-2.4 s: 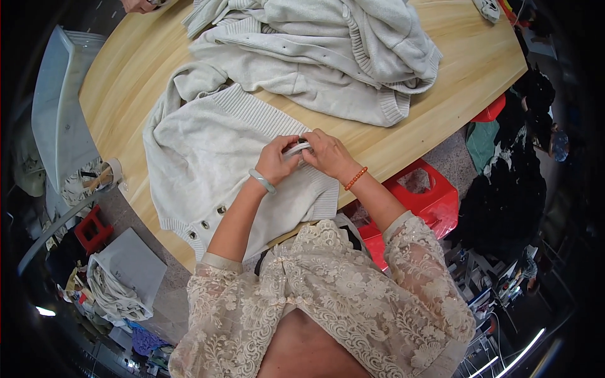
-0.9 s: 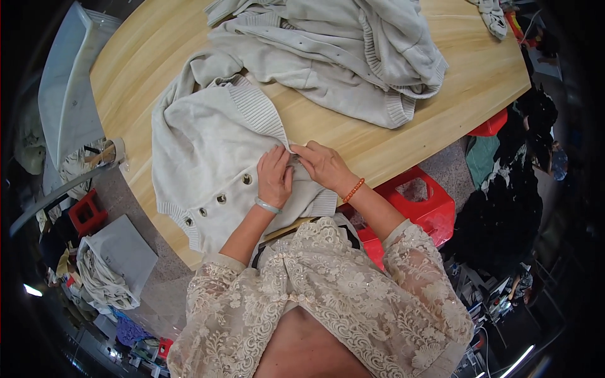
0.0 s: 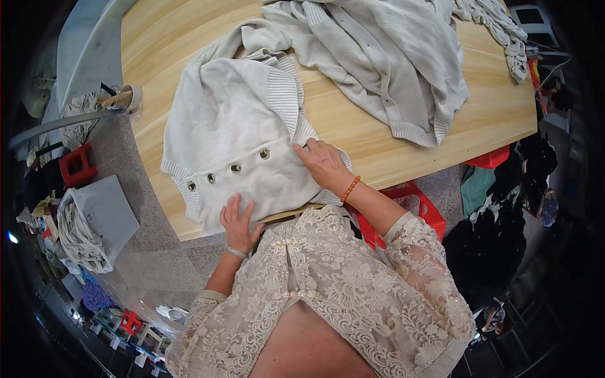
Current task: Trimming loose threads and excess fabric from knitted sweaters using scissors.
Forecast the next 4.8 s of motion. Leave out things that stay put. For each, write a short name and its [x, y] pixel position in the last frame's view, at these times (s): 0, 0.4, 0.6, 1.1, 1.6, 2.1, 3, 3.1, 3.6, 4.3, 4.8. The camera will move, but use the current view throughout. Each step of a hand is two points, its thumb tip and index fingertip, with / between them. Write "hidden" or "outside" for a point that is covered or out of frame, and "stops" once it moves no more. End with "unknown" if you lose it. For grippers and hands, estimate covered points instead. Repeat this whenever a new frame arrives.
light grey buttoned knit cardigan: [241, 137] [242, 132] [246, 137] [251, 127] [239, 94] [250, 91] outside hidden [88, 8] hidden hidden
left hand: [258, 222]/[251, 202] [261, 225]/[260, 203] [248, 222]/[249, 202] [220, 208]/[225, 194] [196, 149]/[165, 113] [206, 162]/[204, 132] [223, 185]/[220, 171] [218, 186]/[215, 174] [223, 188]/[221, 176] [264, 187]/[280, 160] [289, 192]/[283, 171]
right hand: [312, 160]/[297, 146] [313, 160]/[306, 140] [325, 181]/[321, 158] [332, 178]/[320, 174] [302, 101]/[293, 77] [246, 151]/[227, 105] unknown

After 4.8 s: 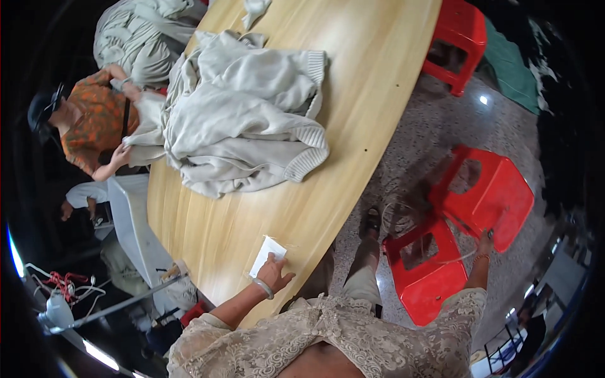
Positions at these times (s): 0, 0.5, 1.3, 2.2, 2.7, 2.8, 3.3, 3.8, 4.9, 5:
light grey buttoned knit cardigan: [246, 118] [246, 118] [233, 146] [238, 214] [219, 228] [223, 225] [227, 225] [227, 208] [230, 216] [229, 217]
red air blow gun with metal nozzle: [492, 227] [489, 248] [362, 180] [192, 215] [177, 190] [185, 188] [195, 186] [199, 174] [238, 223] [237, 216]
left hand: [293, 275]/[283, 261] [323, 221]/[310, 192] [286, 243]/[285, 237] [219, 276]/[220, 275] [232, 264]/[220, 257] [240, 262]/[228, 253] [242, 260]/[231, 250] [236, 247]/[230, 240] [252, 270]/[244, 259] [254, 269]/[243, 257]
right hand: [486, 226]/[487, 226] [485, 233]/[483, 238] [397, 190]/[396, 187] [225, 211]/[226, 202] [203, 198]/[201, 177] [209, 194]/[207, 173] [222, 186]/[219, 171] [229, 172]/[229, 162] [277, 215]/[275, 205] [277, 210]/[272, 198]

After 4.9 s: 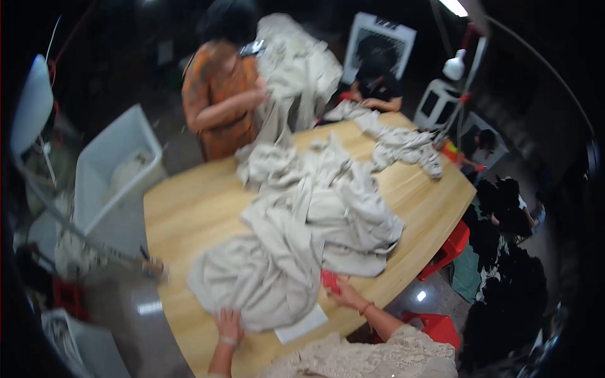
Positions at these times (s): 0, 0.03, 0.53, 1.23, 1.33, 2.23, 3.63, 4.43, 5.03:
light grey buttoned knit cardigan: [265, 269] [263, 270] [256, 277] [270, 284] [269, 285] [256, 283] [260, 296] [263, 292] [274, 292]
red air blow gun with metal nozzle: [329, 280] [330, 275] [291, 247] [381, 280] [369, 278] [299, 290] [360, 260] [364, 239] [356, 255]
left hand: [240, 323]/[237, 309] [243, 323]/[239, 307] [259, 312]/[255, 299] [261, 322]/[257, 314] [272, 313]/[263, 303] [280, 314]/[279, 308] [241, 346]/[237, 342] [229, 343]/[224, 338] [322, 291]/[317, 276]
right hand: [328, 291]/[327, 284] [329, 288]/[327, 279] [284, 268]/[296, 255] [371, 287]/[373, 293] [359, 284]/[359, 288] [301, 306]/[299, 297] [361, 274]/[359, 269] [360, 253]/[362, 249] [359, 260]/[358, 253]

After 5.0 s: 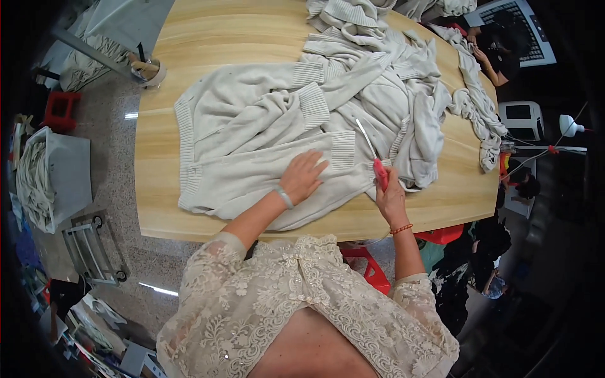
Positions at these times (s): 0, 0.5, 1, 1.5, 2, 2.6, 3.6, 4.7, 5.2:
light grey buttoned knit cardigan: [269, 151] [266, 146] [260, 149] [262, 148] [259, 148] [256, 149] [253, 137] [266, 157] [266, 156]
red air blow gun with metal nozzle: [380, 172] [376, 185] [362, 179] [357, 198] [265, 195] [297, 172] [318, 51] [339, 127] [339, 119]
left hand: [320, 183]/[327, 162] [348, 174]/[352, 152] [348, 175]/[351, 153] [303, 180]/[300, 157] [243, 188]/[233, 165] [224, 191]/[222, 172] [186, 110]/[177, 99] [189, 176]/[195, 165] [184, 176]/[190, 165]
right hand: [379, 180]/[383, 171] [376, 195]/[381, 187] [362, 190]/[366, 180] [358, 204]/[357, 194] [275, 206]/[281, 197] [301, 183]/[306, 180] [307, 61]/[321, 64] [323, 141]/[344, 143] [333, 129]/[341, 130]

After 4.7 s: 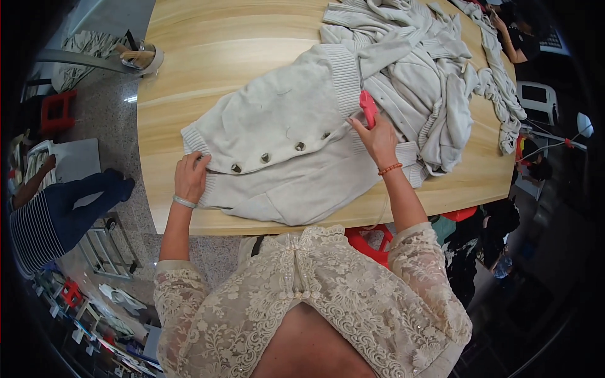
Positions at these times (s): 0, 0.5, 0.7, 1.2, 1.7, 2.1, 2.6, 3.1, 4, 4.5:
light grey buttoned knit cardigan: [288, 142] [287, 137] [289, 134] [294, 137] [292, 131] [296, 132] [295, 131] [287, 133] [277, 132] [282, 130]
red air blow gun with metal nozzle: [368, 107] [367, 97] [401, 112] [375, 169] [283, 200] [322, 199] [334, 202] [345, 199] [374, 192] [391, 188]
left hand: [203, 167]/[209, 155] [198, 168]/[204, 157] [195, 178]/[199, 167] [225, 187]/[221, 174] [224, 185]/[219, 180] [262, 183]/[256, 173] [277, 174]/[273, 164] [288, 169]/[288, 159] [331, 149]/[333, 141] [358, 138]/[360, 132]
right hand: [351, 122]/[372, 124] [361, 109]/[369, 109] [390, 123]/[390, 120] [377, 178]/[380, 167] [294, 210]/[293, 196] [325, 208]/[324, 197] [338, 209]/[336, 199] [347, 207]/[349, 199] [374, 201]/[377, 196] [387, 198]/[392, 195]

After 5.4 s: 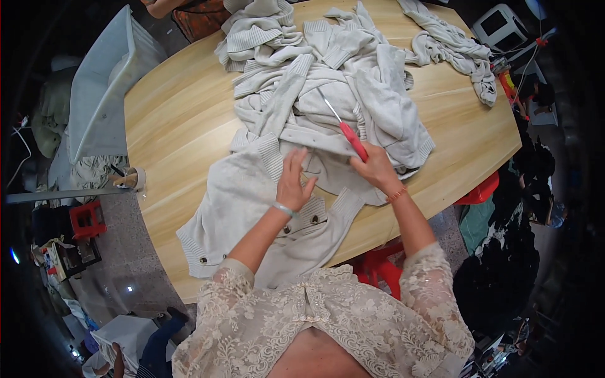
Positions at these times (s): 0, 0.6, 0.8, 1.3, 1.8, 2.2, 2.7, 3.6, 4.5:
light grey buttoned knit cardigan: [336, 118] [345, 136] [345, 129] [395, 173] [319, 176] [369, 167] [413, 200] [272, 177] [241, 195]
red air blow gun with metal nozzle: [352, 139] [402, 152] [390, 142] [466, 121] [347, 168] [403, 164] [513, 146] [265, 201] [275, 197]
left hand: [314, 181]/[307, 154] [238, 134]/[242, 115] [272, 150]/[272, 130] [375, 173]/[364, 95] [259, 112]/[269, 131] [401, 174]/[409, 177] [314, 196]/[302, 194] [219, 245]/[223, 236] [206, 233]/[206, 224]
right hand: [353, 161]/[360, 155] [382, 169]/[400, 162] [379, 160]/[394, 152] [442, 178]/[426, 133] [329, 206]/[339, 168] [381, 180]/[397, 165] [498, 162]/[505, 146] [269, 223]/[277, 212] [285, 222]/[278, 199]

